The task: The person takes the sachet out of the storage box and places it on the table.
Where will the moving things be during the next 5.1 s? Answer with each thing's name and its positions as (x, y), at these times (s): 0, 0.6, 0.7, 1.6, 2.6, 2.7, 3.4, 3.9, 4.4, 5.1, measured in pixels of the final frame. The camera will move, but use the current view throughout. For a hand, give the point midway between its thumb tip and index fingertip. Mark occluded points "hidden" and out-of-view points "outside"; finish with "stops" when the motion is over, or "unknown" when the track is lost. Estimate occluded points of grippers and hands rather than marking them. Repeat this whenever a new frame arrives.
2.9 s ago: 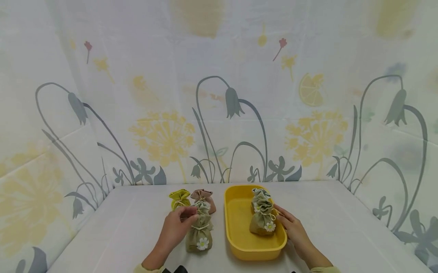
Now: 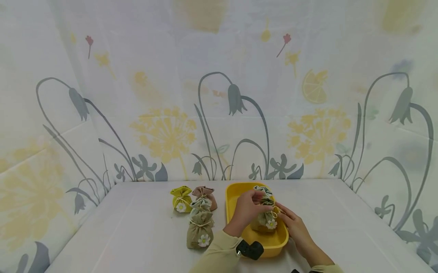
olive green sachet with a white flower: (266, 218) (267, 220) (267, 220) (264, 219) (243, 222) (241, 221) (214, 221) (191, 213) (171, 203) (172, 207)
left hand: (270, 200) (273, 206) (274, 207) (267, 202) (243, 202) (240, 202) (215, 200) (188, 191) (170, 184) (170, 191)

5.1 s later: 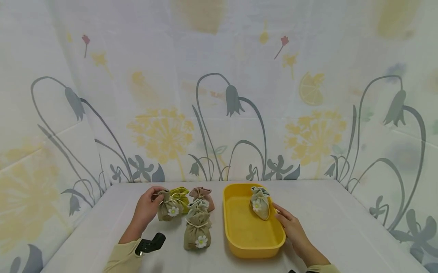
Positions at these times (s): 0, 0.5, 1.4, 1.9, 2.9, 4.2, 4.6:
olive green sachet with a white flower: (169, 208) (173, 213) (174, 218) stops
left hand: (167, 192) (172, 197) (175, 192) (184, 195) (214, 189) (252, 185) (259, 183)

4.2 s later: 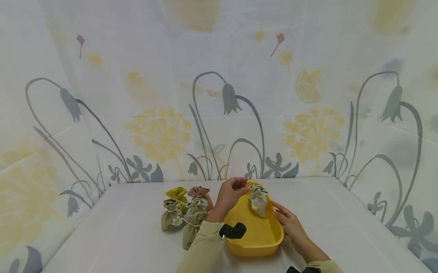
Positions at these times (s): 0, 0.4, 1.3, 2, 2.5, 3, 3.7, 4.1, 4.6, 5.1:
pale blue sachet with a white flower: (259, 202) (259, 202) (259, 204) (252, 205) (248, 205) (231, 212) (205, 221) (195, 230) (168, 231) (159, 228)
left hand: (250, 184) (257, 182) (262, 192) (255, 190) (250, 190) (233, 193) (206, 200) (193, 206) (169, 208) (160, 207)

